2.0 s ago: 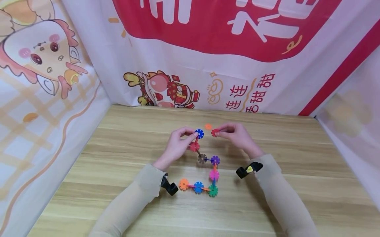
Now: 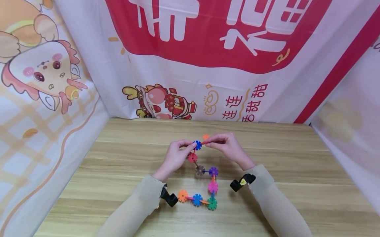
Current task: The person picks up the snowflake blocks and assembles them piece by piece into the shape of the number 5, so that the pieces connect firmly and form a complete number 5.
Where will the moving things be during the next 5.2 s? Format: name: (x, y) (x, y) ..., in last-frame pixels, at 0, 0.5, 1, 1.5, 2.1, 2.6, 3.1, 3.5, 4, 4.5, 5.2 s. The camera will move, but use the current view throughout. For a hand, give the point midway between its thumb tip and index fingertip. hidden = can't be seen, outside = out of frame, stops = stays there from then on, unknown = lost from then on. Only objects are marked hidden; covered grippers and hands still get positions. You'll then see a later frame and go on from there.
purple snowflake block: hidden hidden (216, 141) (216, 141) (216, 142) (217, 141) (214, 138) (212, 136) (209, 136) (208, 137) (206, 138)
right hand: (203, 143) (202, 143) (213, 136) (215, 138) (213, 143) (214, 141) (212, 136) (211, 134) (208, 133) (207, 134) (205, 136)

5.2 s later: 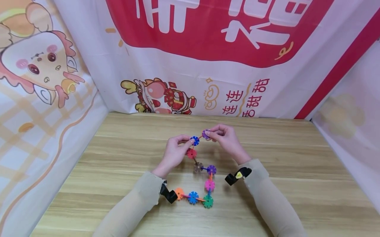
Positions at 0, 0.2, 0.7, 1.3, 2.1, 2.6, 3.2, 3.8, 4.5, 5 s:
multicolored snowflake block chain: (199, 167) (198, 166) (198, 166) (200, 167) (200, 166) (205, 161) stops
purple snowflake block: (206, 134) (206, 135) (207, 134) (205, 136) (205, 132) (205, 126) (203, 131) (200, 136) stops
right hand: (205, 132) (204, 132) (205, 132) (204, 133) (202, 130) (203, 126) (202, 131) (199, 135) (223, 133) (222, 137)

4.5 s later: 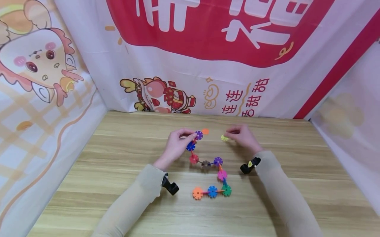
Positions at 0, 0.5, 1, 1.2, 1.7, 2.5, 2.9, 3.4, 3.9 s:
yellow snowflake block: (224, 138) (224, 137) (213, 132) (210, 133) (206, 135) (204, 137) stops
right hand: (222, 133) (221, 136) (212, 131) (209, 133) (204, 135) (202, 136) (203, 136) (202, 136) (204, 132)

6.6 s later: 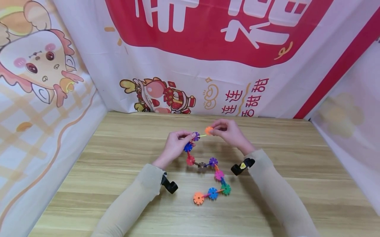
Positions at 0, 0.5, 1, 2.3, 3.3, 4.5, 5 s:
multicolored snowflake block chain: (202, 165) (202, 165) (202, 166) (202, 166) (201, 165) (200, 159) (196, 152)
purple snowflake block: (195, 136) (196, 136) (196, 136) (196, 136) (195, 137) (197, 128) (197, 121)
yellow snowflake block: (202, 136) (203, 136) (203, 136) (202, 135) (201, 136) (204, 128) (203, 121)
orange snowflake block: (209, 130) (211, 134) (211, 134) (209, 134) (207, 135) (211, 128) (209, 122)
left hand: (192, 134) (192, 134) (192, 135) (192, 135) (192, 134) (194, 131) (193, 122)

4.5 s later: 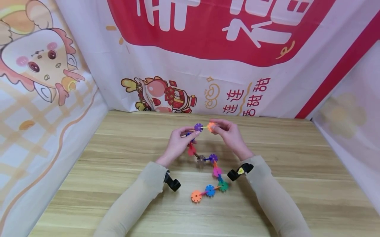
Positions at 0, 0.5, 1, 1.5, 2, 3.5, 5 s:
multicolored snowflake block chain: (201, 159) (197, 151) (197, 151) (197, 154) (195, 153) (201, 143) (198, 134)
red snowflake block: hidden hidden hidden hidden hidden (192, 152) (198, 145)
purple snowflake block: (198, 128) (198, 120) (197, 120) (195, 126) (195, 129) hidden (200, 149)
yellow snowflake block: (205, 127) (204, 120) (203, 120) (201, 126) (201, 131) (202, 152) (203, 154)
orange snowflake block: (212, 127) (210, 121) (209, 120) (207, 127) (206, 132) (208, 153) (205, 160)
left hand: (195, 130) (194, 122) (193, 121) (191, 127) (190, 130) (189, 140) (188, 120)
right hand: (209, 123) (213, 128) (207, 163) (203, 179) (203, 173) (212, 119) (206, 117)

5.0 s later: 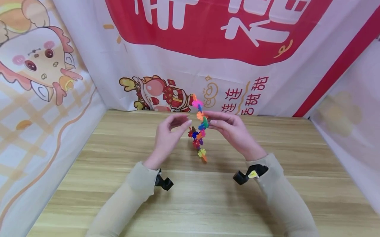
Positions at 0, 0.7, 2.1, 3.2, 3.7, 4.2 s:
multicolored snowflake block chain: (197, 133) (199, 131) (201, 132) (210, 137) (209, 142) (207, 144)
red snowflake block: (197, 144) (198, 143) (208, 151) (211, 164) (214, 167) (213, 167)
purple snowflake block: (199, 147) (199, 148) (206, 156) (205, 167) (208, 170) (207, 170)
yellow snowflake block: (202, 153) (201, 153) (203, 161) (199, 167) stops
orange snowflake block: (204, 159) (202, 159) (198, 165) (193, 166) stops
left hand: (187, 119) (197, 125) (187, 114) (193, 108) (191, 117) (190, 122)
right hand: (205, 116) (203, 116) (208, 129) (217, 146) (217, 147) (216, 149)

